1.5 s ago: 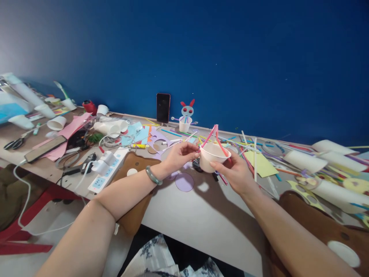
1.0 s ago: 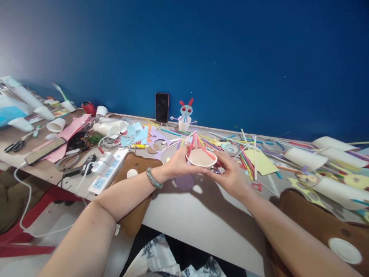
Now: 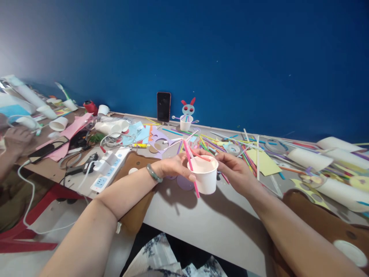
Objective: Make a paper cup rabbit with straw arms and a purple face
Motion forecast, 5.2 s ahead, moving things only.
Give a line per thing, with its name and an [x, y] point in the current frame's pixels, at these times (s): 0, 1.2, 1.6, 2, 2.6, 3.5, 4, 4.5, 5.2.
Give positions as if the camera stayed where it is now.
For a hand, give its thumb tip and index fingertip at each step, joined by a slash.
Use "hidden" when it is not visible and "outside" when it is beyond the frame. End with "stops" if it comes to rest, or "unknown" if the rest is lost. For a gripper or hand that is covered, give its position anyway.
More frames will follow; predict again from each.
white paper cup with pink and red straws: [205, 174] [207, 169] [218, 163] [221, 165] [229, 161] [220, 162] [211, 175] [213, 166] [211, 168]
left hand: [197, 180]/[212, 161] [207, 183]/[208, 157] [216, 172]/[204, 162] [214, 165]/[205, 164] [213, 161]/[207, 166] [207, 154]/[210, 153] [209, 172]/[199, 169] [211, 160]/[201, 154] [209, 161]/[205, 165]
right hand: [212, 161]/[214, 167] [216, 158]/[215, 158] [223, 155]/[224, 156] [220, 162]/[223, 150] [214, 166]/[234, 140] [207, 171]/[219, 143] [200, 185]/[204, 148] [207, 173]/[212, 147] [221, 161]/[204, 156]

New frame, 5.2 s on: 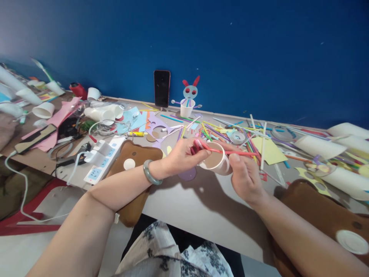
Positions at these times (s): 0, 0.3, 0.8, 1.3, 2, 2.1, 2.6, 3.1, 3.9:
white paper cup with pink and red straws: [216, 158] [216, 158] [216, 158] [213, 162] [211, 154] [212, 152] [212, 161] [215, 158] [205, 152]
left hand: [214, 151]/[208, 155] [217, 150]/[214, 152] [218, 146]/[206, 153] [217, 153]/[198, 161] [213, 157]/[215, 156] [213, 159]/[218, 158] [216, 164]/[216, 165] [217, 151]/[206, 152] [209, 136]/[207, 141]
right hand: [228, 151]/[208, 145] [228, 148]/[213, 144] [231, 153]/[219, 145] [224, 151]/[212, 146] [219, 154]/[221, 155] [218, 155]/[222, 154] [220, 160]/[217, 159] [215, 153]/[222, 152] [222, 149]/[223, 154]

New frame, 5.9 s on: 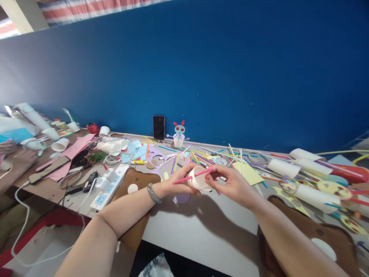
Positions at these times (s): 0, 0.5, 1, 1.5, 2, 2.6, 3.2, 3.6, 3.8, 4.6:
white paper cup with pink and red straws: [201, 179] [202, 180] [197, 188] [200, 190] [196, 192] [197, 202] [198, 198] [197, 196] [199, 199] [199, 200]
left hand: [202, 198]/[203, 171] [193, 178]/[195, 160] [201, 179]/[200, 177] [201, 177]/[199, 178] [199, 176]/[201, 178] [200, 172]/[197, 179] [202, 176]/[196, 178] [201, 177]/[196, 178] [202, 181]/[199, 180] [203, 180]/[197, 180]
right hand: [205, 177]/[205, 178] [209, 177]/[209, 183] [203, 184]/[203, 189] [197, 179]/[199, 183] [196, 181]/[200, 187] [193, 183]/[200, 189] [195, 184]/[199, 189] [193, 185]/[199, 186] [195, 185]/[199, 185] [198, 181]/[200, 182]

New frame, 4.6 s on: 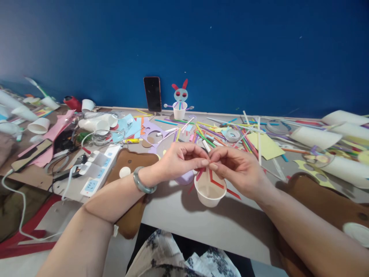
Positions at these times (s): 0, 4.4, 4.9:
white paper cup with pink and red straws: [210, 189] [209, 170] [207, 171]
left hand: [216, 163]/[207, 162] [85, 182]/[83, 187] [68, 189]/[68, 188]
right hand: [208, 164]/[211, 165] [203, 150]/[208, 147] [202, 148]/[207, 147]

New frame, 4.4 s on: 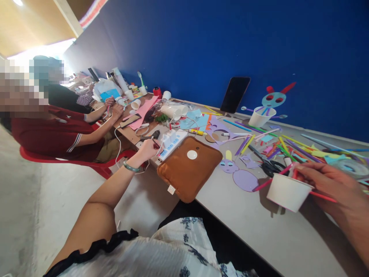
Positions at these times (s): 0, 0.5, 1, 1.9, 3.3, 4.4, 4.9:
white paper cup with pink and red straws: [289, 192] [291, 192] [310, 192] [254, 130] [232, 132] [272, 168] [257, 176]
purple paper rabbit face with yellow ears: [228, 165] [228, 165] [228, 165] [228, 165] hidden [353, 180] [310, 181]
purple paper circle: [245, 180] [245, 180] [245, 180] [246, 180] [242, 169] hidden hidden
left hand: [162, 149]/[159, 152] [155, 148]/[154, 148] [299, 170]/[296, 160] [259, 102]/[258, 116] [236, 105]/[236, 107] [277, 150]/[272, 150] [280, 157]/[276, 155]
right hand: [289, 167]/[300, 167] [291, 164]/[299, 166] [318, 165]/[327, 166] [246, 173]/[243, 174] unknown

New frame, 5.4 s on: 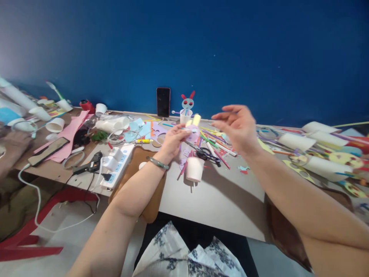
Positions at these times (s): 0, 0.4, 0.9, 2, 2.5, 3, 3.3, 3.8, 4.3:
purple paper rabbit face with yellow ears: [193, 134] [175, 122] [175, 122] [174, 125] [175, 125] [178, 126] [200, 151] [193, 186] [190, 185]
yellow paper sheet: [260, 147] [260, 147] [260, 147] [260, 147] [260, 147] [251, 137] [258, 144] stops
clear tape roll: [231, 138] [231, 138] [231, 138] [247, 123] [266, 126] [223, 126] stops
left hand: [192, 130]/[186, 125] [174, 120]/[169, 120] [174, 122]/[168, 121] [173, 124]/[169, 123] [174, 125]/[170, 123] [178, 124]/[171, 125] [202, 149]/[196, 144] [189, 194]/[196, 182] [186, 191]/[193, 179]
right hand: [217, 122]/[229, 109] outside unknown

